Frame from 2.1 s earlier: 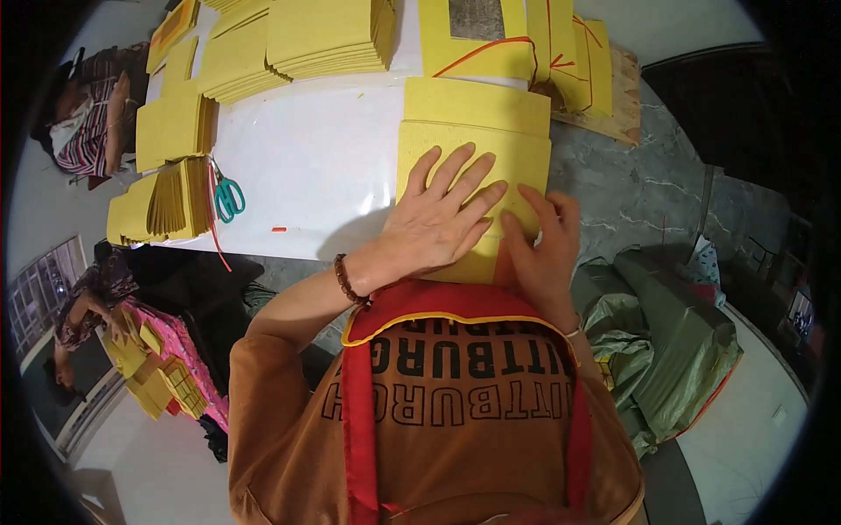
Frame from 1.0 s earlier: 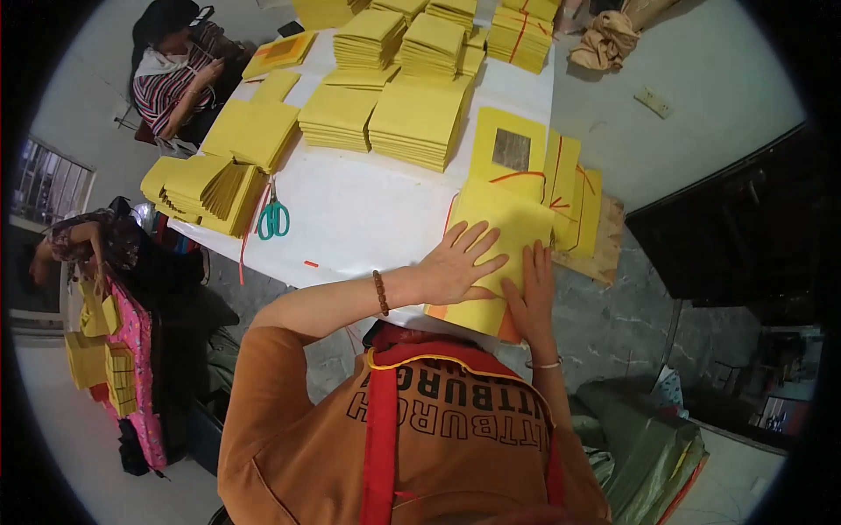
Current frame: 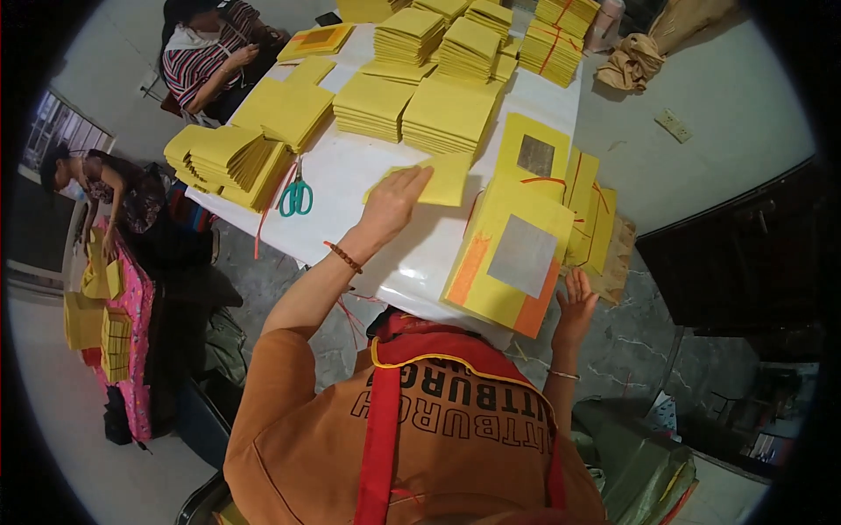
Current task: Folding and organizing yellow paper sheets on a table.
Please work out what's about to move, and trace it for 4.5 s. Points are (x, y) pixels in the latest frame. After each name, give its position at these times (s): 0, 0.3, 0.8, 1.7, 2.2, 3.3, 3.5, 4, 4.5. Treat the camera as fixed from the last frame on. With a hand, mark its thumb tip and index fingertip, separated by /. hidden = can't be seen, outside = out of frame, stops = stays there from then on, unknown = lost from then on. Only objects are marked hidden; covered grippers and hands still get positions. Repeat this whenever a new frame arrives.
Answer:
yellow joss paper sheets: (428, 181) (408, 212) stops
left hand: (412, 196)/(429, 169) (413, 237)/(415, 210) (424, 240)/(421, 214) (445, 245)/(459, 248) (476, 297)/(492, 269) (482, 281)/(478, 283) (483, 278)/(478, 280) (483, 274)/(478, 278) (459, 253)/(490, 248)
right hand: (599, 291)/(582, 270) (595, 291)/(575, 273) (597, 278)/(586, 263) (555, 287)/(536, 270) (552, 299)/(544, 277) (563, 289)/(537, 285) (563, 287)/(542, 277) (549, 291)/(542, 280) (532, 300)/(540, 281)

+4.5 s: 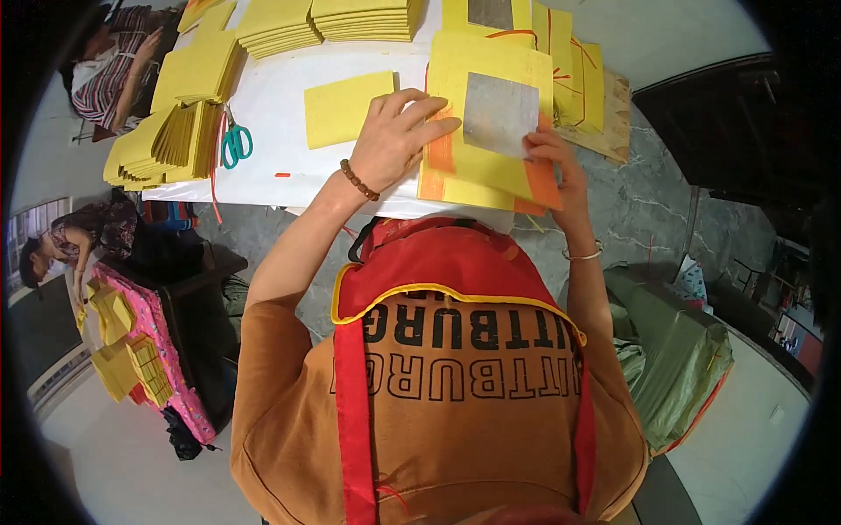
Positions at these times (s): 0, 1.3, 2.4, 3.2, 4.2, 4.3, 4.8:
yellow joss paper sheets: (493, 118) (490, 127) (488, 124) (493, 111) (351, 111) stops
left hand: (419, 136)/(455, 120) (442, 125)/(434, 114) (502, 176)/(513, 121) (499, 144)/(517, 112) (358, 135)/(366, 102) (363, 139)/(368, 105) (371, 144)/(378, 114)
right hand: (526, 172)/(531, 147) (530, 144)/(533, 123) (505, 179)/(532, 133) (595, 161)/(588, 144) (585, 155)/(582, 141) (585, 152)/(581, 138) (534, 158)/(541, 122)

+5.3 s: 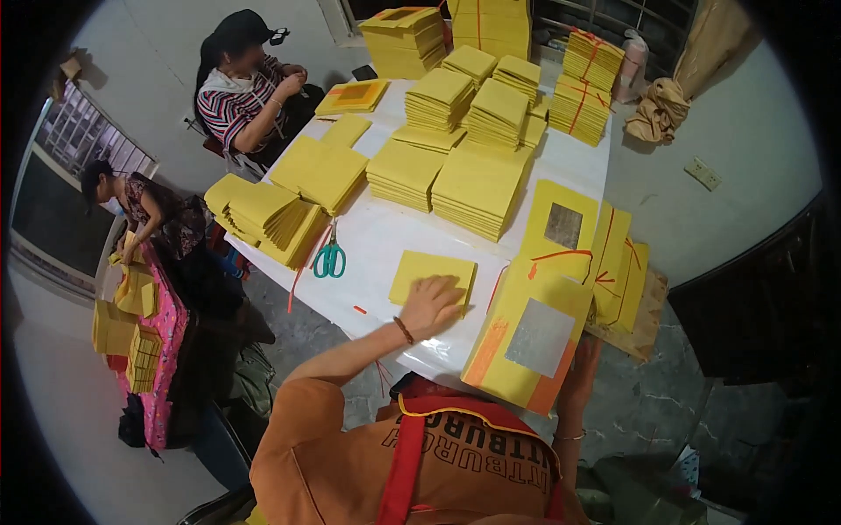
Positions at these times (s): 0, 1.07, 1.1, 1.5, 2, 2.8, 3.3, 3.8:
left hand: (459, 312)/(461, 292) (482, 319)/(489, 295) (484, 325)/(491, 295) (487, 392)/(511, 373) (498, 360)/(496, 357) (500, 345)/(497, 350) (485, 333)/(513, 327) (477, 361)/(482, 354)
right hand: (595, 359)/(597, 340) (573, 357)/(579, 328) (562, 358)/(568, 328) (554, 354)/(547, 348) (589, 344)/(557, 338) (574, 348)/(562, 334) (557, 359)/(562, 346) (538, 388)/(541, 374)

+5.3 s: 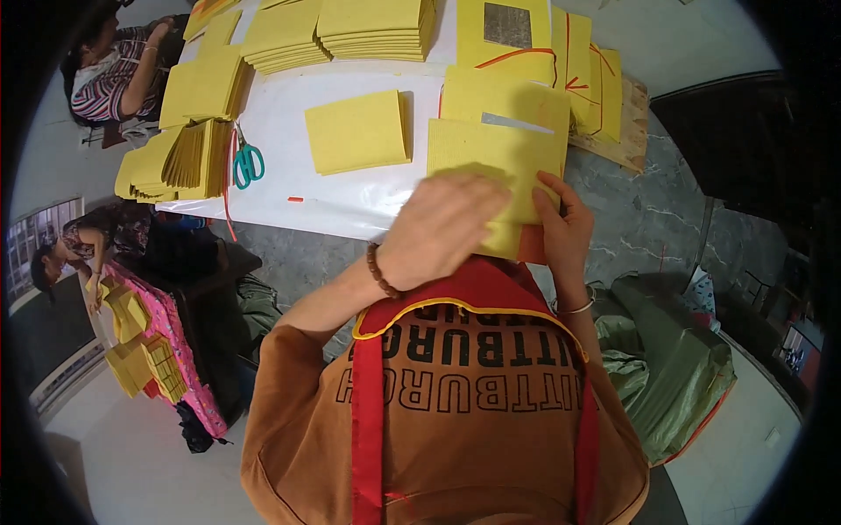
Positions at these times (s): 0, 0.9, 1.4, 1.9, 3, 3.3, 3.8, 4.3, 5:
yellow joss paper sheets: (495, 171) (497, 178) (477, 148) (356, 133) (361, 129) (354, 127) stops
left hand: (487, 234)/(501, 196) (497, 223)/(520, 186) (460, 170)/(486, 133) (357, 151)/(368, 125) (371, 169)/(383, 124) (414, 151)/(419, 123) (461, 260)/(476, 226) (469, 209)/(464, 206) (457, 185)/(455, 195)
right hand: (539, 194)/(540, 177) (518, 246)/(524, 209) unknown

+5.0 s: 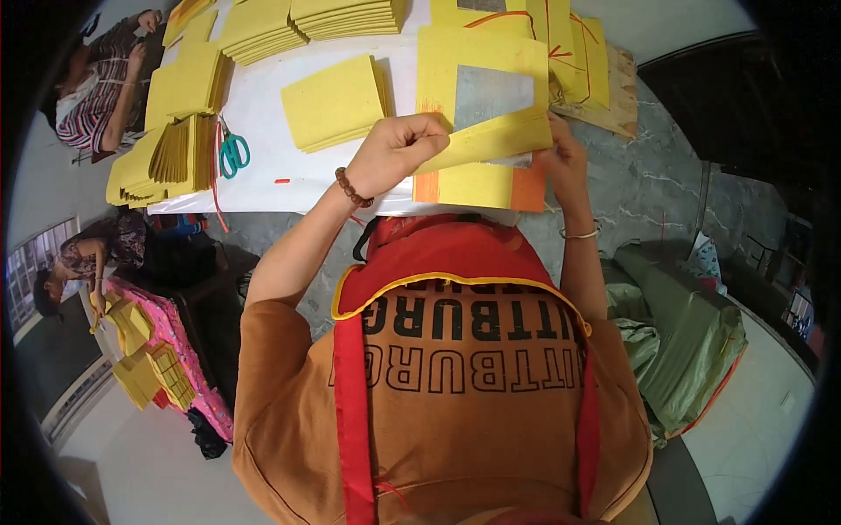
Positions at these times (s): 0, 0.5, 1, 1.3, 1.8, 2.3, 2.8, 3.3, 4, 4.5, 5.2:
yellow joss paper sheets: (484, 105) (486, 118) (487, 132) (478, 126) (480, 126) (479, 124) (478, 126) (466, 111) (342, 107) (338, 103) (334, 100)
left hand: (440, 141)/(439, 153) (420, 150)/(459, 128) (429, 155)/(422, 153) (430, 139)/(423, 150) (426, 141)/(412, 115) (487, 170)/(501, 127) (484, 177)/(492, 123) (473, 142)/(487, 103) (354, 146)/(354, 101) (351, 140)/(357, 91) (449, 170)/(446, 165)
right hand: (535, 140)/(527, 132) (523, 152)/(526, 142) (522, 166)/(529, 139) (519, 159)/(525, 129) (522, 154)/(525, 130) (517, 150)/(523, 126) (486, 202)/(500, 149) (597, 148)/(587, 117) (573, 153)/(566, 135) (535, 164)/(536, 146) (554, 153)/(531, 155)

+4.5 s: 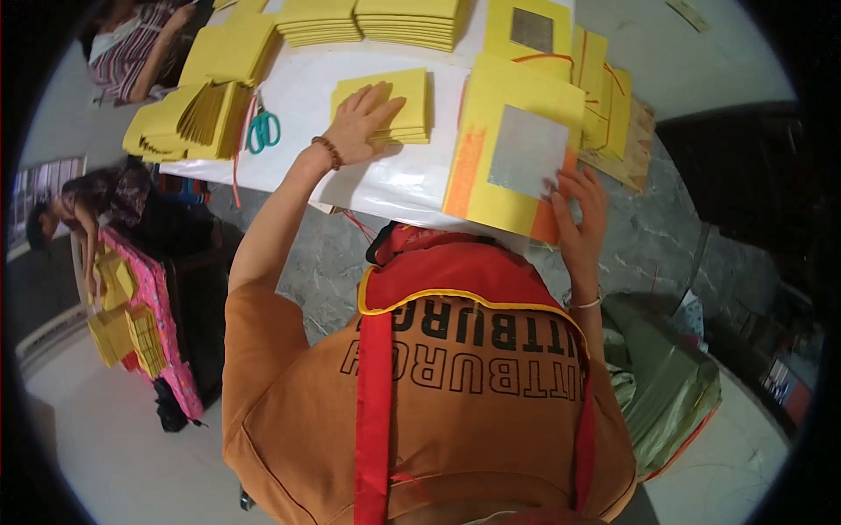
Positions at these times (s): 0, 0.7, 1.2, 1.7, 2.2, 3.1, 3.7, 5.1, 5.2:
yellow joss paper sheets: (520, 155) (519, 149) (517, 143) (519, 137) (527, 169) (509, 170) (513, 166) (375, 94) (384, 108)
left hand: (385, 142)/(402, 96) (481, 188)/(478, 183) (475, 179)/(469, 182) (475, 177)/(470, 177) (449, 174)/(487, 159) (461, 180)/(443, 125) (489, 165)/(504, 115) (372, 118)/(389, 88) (382, 131)/(403, 101)
right hand: (557, 198)/(560, 182) (575, 191)/(553, 188) (576, 189)/(557, 174) (552, 198)/(552, 182) (569, 216)/(574, 207) (550, 197)/(558, 173) (548, 192)/(556, 172) (619, 191)/(600, 169) (612, 190)/(593, 171)

